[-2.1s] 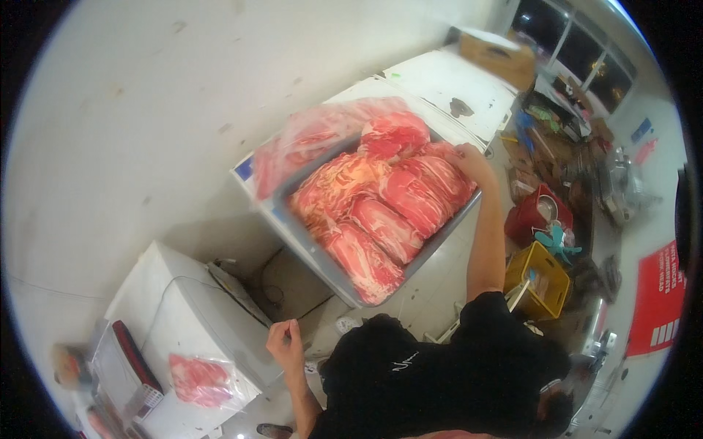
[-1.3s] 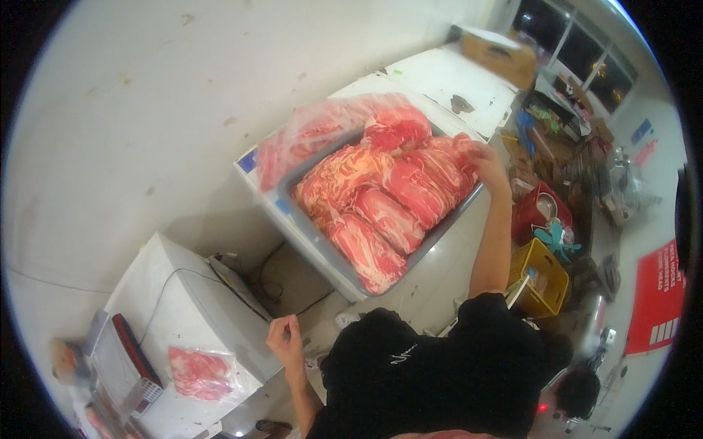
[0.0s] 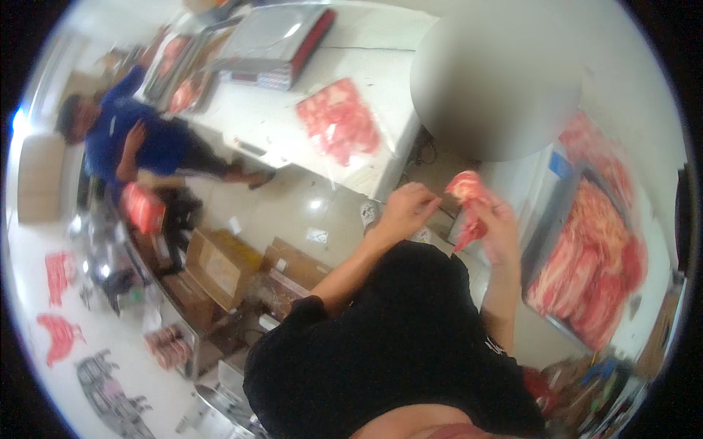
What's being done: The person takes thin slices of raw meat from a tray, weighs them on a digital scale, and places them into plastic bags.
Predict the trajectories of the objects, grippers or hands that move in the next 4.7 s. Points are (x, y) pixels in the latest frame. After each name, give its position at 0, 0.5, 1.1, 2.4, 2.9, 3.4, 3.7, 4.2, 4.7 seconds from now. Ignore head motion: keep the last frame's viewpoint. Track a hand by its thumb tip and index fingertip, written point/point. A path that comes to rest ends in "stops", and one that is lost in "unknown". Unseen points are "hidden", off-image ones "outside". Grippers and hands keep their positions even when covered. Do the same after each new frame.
clear plastic bag of sliced meat: (341, 123) (332, 128) (335, 120) (355, 132) (354, 129) (350, 96) (319, 30) (312, 44) (280, 44)
small clump of raw meat slices: (470, 203) (382, 197) (357, 135) hidden hidden hidden hidden hidden hidden
left hand: (436, 203)/(433, 201) (364, 166)/(359, 162) (362, 162)/(359, 152) (314, 141)/(311, 142) (307, 139)/(305, 141) (303, 137)/(301, 141) (303, 135)/(300, 139) (303, 135)/(299, 142) (286, 142)/(285, 143)
right hand: (475, 201)/(467, 190) (382, 177)/(374, 174) (358, 134)/(361, 126) (352, 152)/(364, 128) (334, 130)/(335, 101) (321, 87)/(327, 69) (263, 22)/(277, 16) (326, 67)/(320, 58) (451, 148)/(450, 142)

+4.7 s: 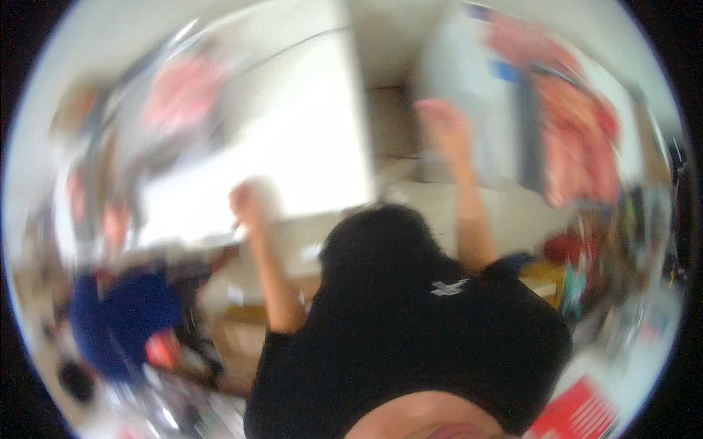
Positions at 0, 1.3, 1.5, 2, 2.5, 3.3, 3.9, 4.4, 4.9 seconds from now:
stack of raw meat slices: hidden (566, 155) (567, 154) (565, 154) (570, 155) (583, 168) (627, 148) (611, 103) (196, 70)
left hand: (247, 187)/(246, 187) (249, 174)/(247, 180) (250, 173)/(248, 179) (249, 176)/(248, 180) (251, 176)/(251, 180) (252, 175)/(252, 182) (250, 177)/(249, 182) (258, 183)/(257, 186) (279, 169)/(278, 172)
right hand: (427, 113)/(421, 107) (563, 171)/(576, 149) (562, 170)/(578, 147) (562, 169)/(579, 140) (565, 170)/(588, 140) (581, 172)/(590, 162) (635, 158)/(640, 146) (616, 102)/(618, 90) (186, 51)/(182, 44)

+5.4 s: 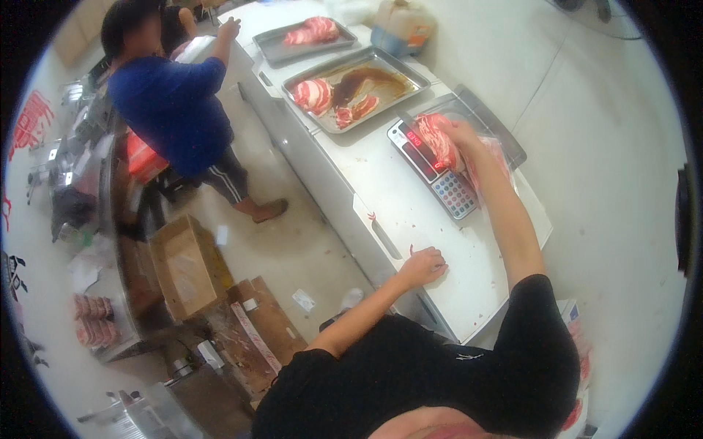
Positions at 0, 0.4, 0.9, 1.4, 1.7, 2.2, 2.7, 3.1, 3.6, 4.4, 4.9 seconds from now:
thin bundle of raw meat slices: hidden hidden hidden hidden hidden (447, 115) (466, 117) (476, 127) (579, 258) (559, 410) (552, 426)
left hand: (445, 268)/(441, 268) (448, 269)/(443, 270) (447, 268)/(444, 269) (446, 270)/(442, 269) (447, 269)/(443, 269) (446, 267)/(443, 267) (445, 269)/(441, 268) (455, 136)/(444, 110) (451, 116)/(441, 112) (498, 281)/(501, 280) (503, 312)/(505, 309)
right hand: (436, 124)/(436, 125) (450, 115)/(464, 112) (440, 128)/(454, 118) (438, 136)/(449, 118) (438, 132)/(452, 112) (446, 123)/(438, 113) (470, 132)/(464, 116) (473, 137)/(465, 113) (584, 257)/(588, 233) (555, 407)/(565, 405) (560, 404)/(568, 402)

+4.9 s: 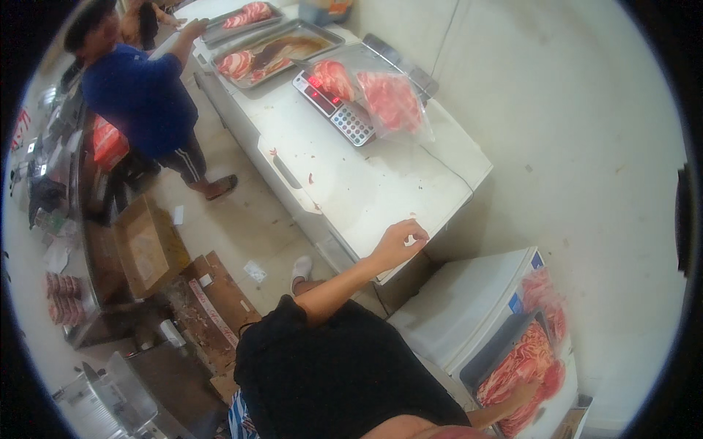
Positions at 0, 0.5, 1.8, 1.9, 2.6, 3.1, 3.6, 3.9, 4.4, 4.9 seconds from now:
thin bundle of raw meat slices: (529, 393) (531, 385) (532, 397) (534, 399) (565, 392) (526, 391) hidden hidden hidden hidden
small piece of raw meat: hidden hidden hidden hidden hidden hidden outside (570, 438) (451, 248) (412, 185)
left hand: (424, 241)/(426, 239) (399, 249)/(401, 247) (414, 291)/(417, 287) (416, 292)/(418, 288) (531, 388)/(553, 369) (518, 383)/(525, 386) (515, 379)/(515, 379) (528, 377)/(529, 375) (443, 247)/(452, 241) (403, 147)/(409, 140)
right hand: (535, 366)/(546, 364) (528, 363)/(537, 360) (543, 396)/(547, 396) (545, 398)/(549, 397) (577, 389)/(583, 386) (552, 403)/(556, 402) (571, 433)/(576, 427) (565, 409)/(570, 406) (467, 249)/(462, 238) (413, 177)/(409, 173)

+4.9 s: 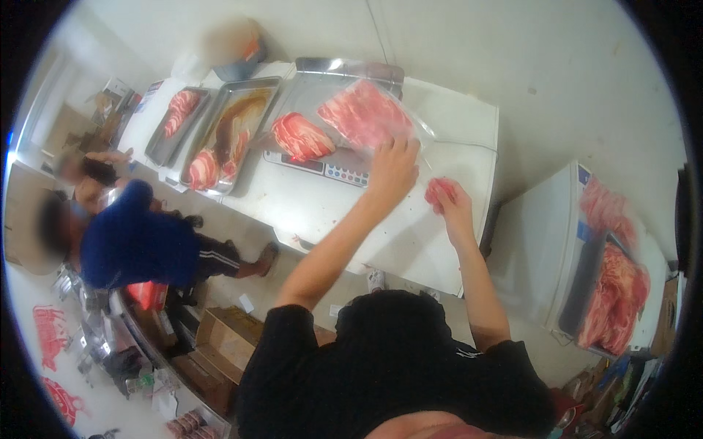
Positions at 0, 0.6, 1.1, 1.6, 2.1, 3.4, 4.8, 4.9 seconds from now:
clear plastic bag of sliced meat: (368, 116) (371, 111) (370, 115) (377, 117) (377, 117) (412, 169) (402, 222) (402, 222)
small piece of raw meat: (440, 194) (404, 126) hidden hidden hidden hidden hidden hidden
left hand: (412, 166)/(414, 155) (412, 140)/(409, 135) (398, 220)/(390, 220) (373, 249)/(368, 249) (400, 240)/(398, 244) (412, 174)/(420, 162) (300, 226)/(307, 227) (295, 218)/(303, 219)
right hand: (438, 187)/(432, 183) (386, 119)/(385, 99) (384, 137)/(374, 111) (440, 158)/(437, 145) (477, 110)/(471, 115) (471, 177)/(461, 162) (299, 128)/(307, 113) (305, 125)/(310, 110)

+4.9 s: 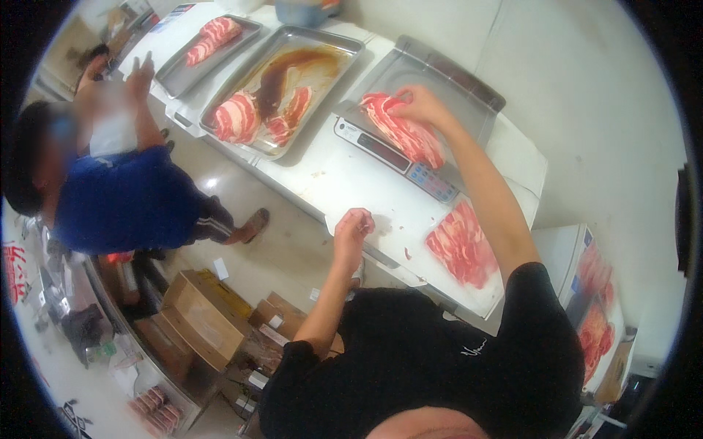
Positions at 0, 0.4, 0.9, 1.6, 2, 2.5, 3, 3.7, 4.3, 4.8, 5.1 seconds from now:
broad raw meat slice: (400, 119) (502, 157) (519, 278) (508, 305) (487, 294) (460, 252) (458, 246) hidden hidden hidden hidden
long raw meat slice: hidden hidden hidden hidden hidden hidden hidden hidden (387, 114) (457, 108) (484, 207)
left hand: (359, 213)/(367, 216) (434, 202)/(463, 213) (512, 251)/(518, 250) (489, 288)/(492, 282) (495, 288)/(497, 285) (500, 293)/(505, 286) (503, 297)/(509, 290) (460, 250)/(460, 241) (374, 249)/(371, 246) (376, 224)/(387, 223) (433, 193)/(467, 196)
right hand: (393, 111)/(398, 96) (504, 170)/(503, 153) (546, 276)/(529, 256) (522, 310)/(512, 298) (499, 284)/(484, 278) (479, 267)/(468, 255) (476, 266)/(466, 252) (527, 272)/(522, 269) (380, 115)/(389, 92) (467, 101)/(463, 88) (511, 220)/(516, 216)

